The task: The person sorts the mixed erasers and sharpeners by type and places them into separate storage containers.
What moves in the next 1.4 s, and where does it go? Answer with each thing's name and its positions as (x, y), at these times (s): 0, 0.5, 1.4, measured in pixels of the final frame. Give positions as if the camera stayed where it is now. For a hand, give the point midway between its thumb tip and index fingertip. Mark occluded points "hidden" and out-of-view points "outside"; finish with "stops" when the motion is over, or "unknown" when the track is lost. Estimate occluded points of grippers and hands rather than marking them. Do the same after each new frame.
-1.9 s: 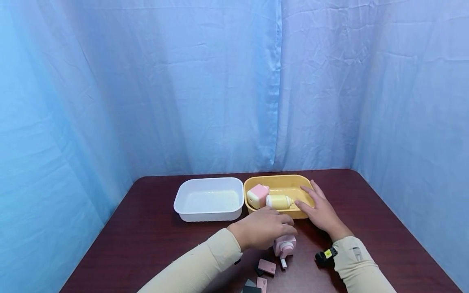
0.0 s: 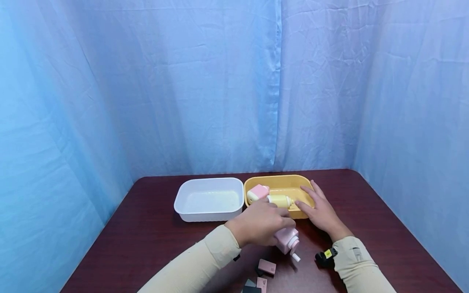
pink pencil sharpener with crank: (284, 236) (283, 222) (280, 199)
left hand: (289, 232) (288, 219) (287, 198)

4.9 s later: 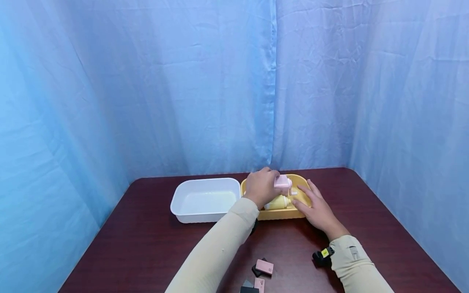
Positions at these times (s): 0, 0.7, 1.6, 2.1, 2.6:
left hand: (286, 182) (283, 186) (279, 191) (278, 192) (271, 179)

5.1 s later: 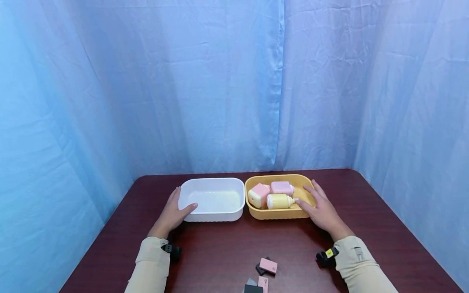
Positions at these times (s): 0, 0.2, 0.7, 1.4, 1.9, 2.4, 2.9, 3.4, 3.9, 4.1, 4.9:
pink eraser: (268, 265) (268, 265) (268, 265) (268, 265) (268, 265) (268, 265) (267, 267) (270, 261) (274, 255) (275, 255) (272, 248)
black eraser: (260, 269) (260, 269) (260, 269) (260, 269) (260, 269) (260, 269) (260, 270) (261, 264) (262, 258) stops
pink eraser: (263, 285) (263, 285) (263, 285) (263, 285) (263, 285) (263, 285) (264, 285) (259, 274) stops
black eraser: (254, 289) (254, 289) (254, 289) (254, 289) (254, 289) (254, 289) (254, 291) (245, 274) stops

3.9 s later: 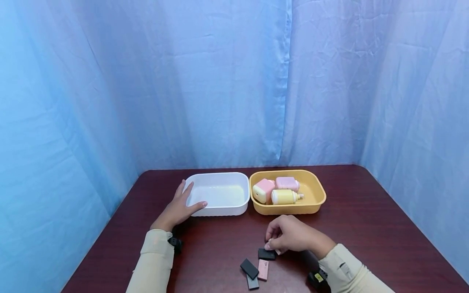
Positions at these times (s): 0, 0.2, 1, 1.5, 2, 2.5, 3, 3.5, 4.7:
pink eraser: (278, 251) (279, 251) (276, 244) (270, 238) (272, 238) (267, 226) (260, 217) (252, 206) (236, 194)
right hand: (270, 244) (271, 245) (274, 240) (275, 236) (278, 241) (273, 228) (265, 218) (258, 207) (244, 196)

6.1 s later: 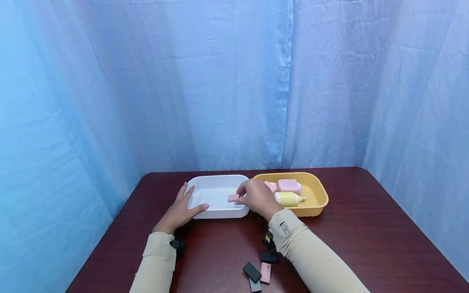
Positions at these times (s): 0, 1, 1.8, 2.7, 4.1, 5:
right hand: (240, 197) (242, 197) (251, 201) (263, 223) (279, 254) (279, 254)

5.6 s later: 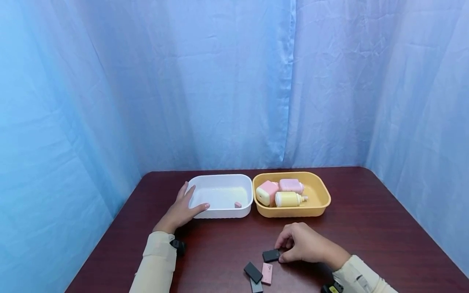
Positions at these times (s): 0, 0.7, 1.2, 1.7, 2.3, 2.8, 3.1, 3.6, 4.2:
black eraser: (270, 256) (270, 254) (270, 251) (267, 242) (260, 228) (254, 220) (251, 215) (248, 210) (243, 205)
right hand: (282, 253) (281, 251) (280, 249) (275, 241) (269, 229) (263, 220) (260, 215) (257, 211) (251, 206)

